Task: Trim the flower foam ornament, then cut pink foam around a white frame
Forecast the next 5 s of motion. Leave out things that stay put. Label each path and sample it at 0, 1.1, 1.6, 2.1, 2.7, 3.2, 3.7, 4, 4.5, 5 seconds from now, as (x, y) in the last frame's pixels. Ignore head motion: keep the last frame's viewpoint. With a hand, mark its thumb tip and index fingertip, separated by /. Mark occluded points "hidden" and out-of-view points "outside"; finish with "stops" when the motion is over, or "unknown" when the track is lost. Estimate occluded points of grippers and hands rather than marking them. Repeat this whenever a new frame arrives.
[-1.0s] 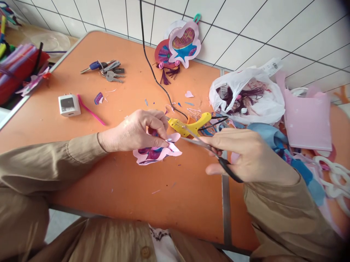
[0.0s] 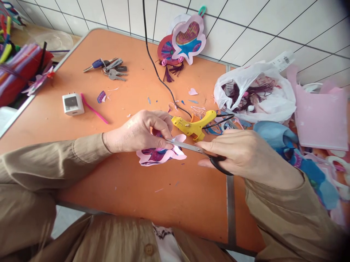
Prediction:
pink and purple foam flower ornament: (160, 154) (160, 149) (163, 148) (175, 130) (174, 125) (185, 128) (182, 136) (172, 142) (135, 106) (126, 99)
black-handled scissors: (202, 151) hidden (224, 118) (220, 115) (227, 120) (230, 128) (225, 132) (216, 135) (183, 164) (170, 152)
left hand: (175, 147)/(169, 147) (178, 140)/(168, 140) (175, 138)/(171, 141) (174, 130)/(184, 117) (176, 139)/(169, 128) (191, 163)/(178, 149) (183, 168)/(177, 154) (176, 159)/(176, 151) (146, 113)/(141, 118) (136, 106)/(134, 115)

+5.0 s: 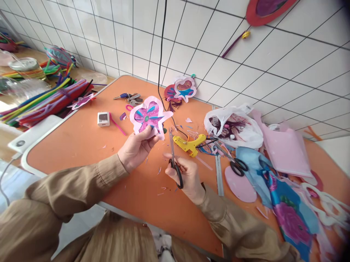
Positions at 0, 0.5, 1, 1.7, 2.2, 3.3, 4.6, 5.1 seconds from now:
pink and purple foam flower ornament: (148, 118) (154, 121) (153, 123) (152, 124) (152, 124) (152, 126) stops
left hand: (153, 123)/(152, 128) (151, 129)/(152, 129) (152, 131)/(155, 131) (151, 132)/(154, 131) stops
right hand: (161, 169)/(160, 160) (166, 169)/(165, 160) (166, 168)/(164, 162) (165, 164)/(167, 161) (166, 161)/(172, 165) (167, 162)/(169, 162) (166, 163)/(172, 167) (166, 163)/(172, 165)

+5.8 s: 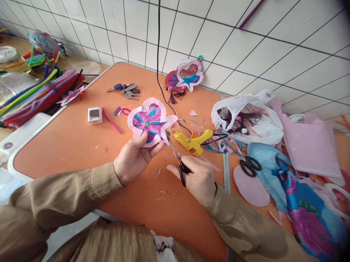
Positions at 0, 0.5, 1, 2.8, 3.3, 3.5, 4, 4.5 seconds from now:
pink and purple foam flower ornament: (149, 122) (151, 122) (151, 123) (181, 140) (181, 142) (180, 147) (179, 154) (178, 159)
black-handled scissors: (177, 156) (186, 157) (179, 152) (217, 138) (219, 144) (220, 142) (209, 144) (211, 145)
left hand: (147, 132)/(152, 130) (150, 131)/(154, 131) (154, 131)/(155, 135) (173, 162)/(172, 155) (171, 156)/(170, 154) (170, 156)/(166, 158) (168, 155)/(157, 156) (169, 157)/(157, 157)
right hand: (168, 163)/(172, 157) (172, 168)/(171, 153) (170, 161)/(173, 150) (191, 145)/(191, 138) (190, 150)/(194, 142) (196, 148)/(200, 139) (186, 153)/(191, 148) (185, 154)/(193, 152)

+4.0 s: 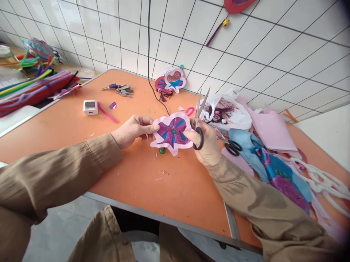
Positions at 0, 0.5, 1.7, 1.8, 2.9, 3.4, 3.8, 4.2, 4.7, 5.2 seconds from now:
pink and purple foam flower ornament: (173, 132) (173, 135) (159, 155) (158, 155) (157, 165) (155, 166) (155, 166) (152, 168) (152, 167) (149, 169)
black-handled scissors: (197, 119) (199, 119) (186, 137) (183, 139) (186, 130) (184, 131) (180, 135) (178, 135) (176, 137) (173, 144)
left hand: (165, 130)/(154, 136) (166, 129)/(153, 137) (169, 144)/(162, 147) (169, 143)/(161, 147) (172, 156)/(169, 156) (169, 153)/(169, 156) (172, 157)/(171, 158) (167, 155)/(167, 159) (166, 155)/(167, 159) (166, 158)/(164, 164)
right hand: (179, 130)/(183, 128) (179, 131)/(185, 130) (175, 150)/(177, 137) (176, 155)/(177, 141) (174, 144)/(173, 138) (171, 144)/(170, 139) (170, 147)/(171, 146) (170, 154)/(169, 144) (172, 154)/(169, 147) (171, 153)/(166, 152)

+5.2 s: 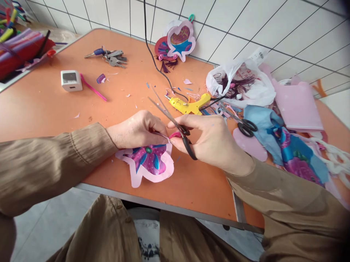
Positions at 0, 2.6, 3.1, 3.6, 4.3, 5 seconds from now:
pink and purple foam flower ornament: (147, 156) (156, 143) (155, 143) (156, 141) stops
black-handled scissors: (176, 125) (200, 126) hidden hidden (201, 126) (200, 124)
left hand: (167, 142)/(165, 149) (172, 128)/(164, 128) (170, 128)/(164, 129) (171, 125)/(164, 125) (172, 125)/(163, 129) (175, 122)/(164, 125)
right hand: (174, 136)/(168, 136) (203, 126)/(206, 133) unknown

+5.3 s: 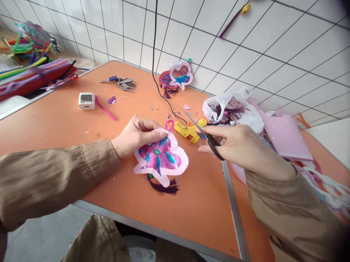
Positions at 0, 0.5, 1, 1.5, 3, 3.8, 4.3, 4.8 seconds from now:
pink and purple foam flower ornament: (160, 154) (160, 155) (158, 158) (158, 161) (161, 145) (165, 146) (174, 135) (172, 123)
black-handled scissors: (205, 134) (193, 146) (188, 153) (189, 167) stops
left hand: (175, 139)/(164, 141) (173, 130)/(152, 143) (175, 136)/(161, 141) (180, 140)/(157, 148) (168, 123)/(155, 136) (174, 127)/(154, 139) (166, 120)/(155, 136) unknown
right hand: (197, 145)/(200, 141) (197, 151)/(191, 146) (187, 151)/(189, 151) (174, 148)/(171, 141) (172, 143)/(181, 149) (173, 140)/(181, 146) (187, 129)/(191, 138) (186, 132)/(190, 135)

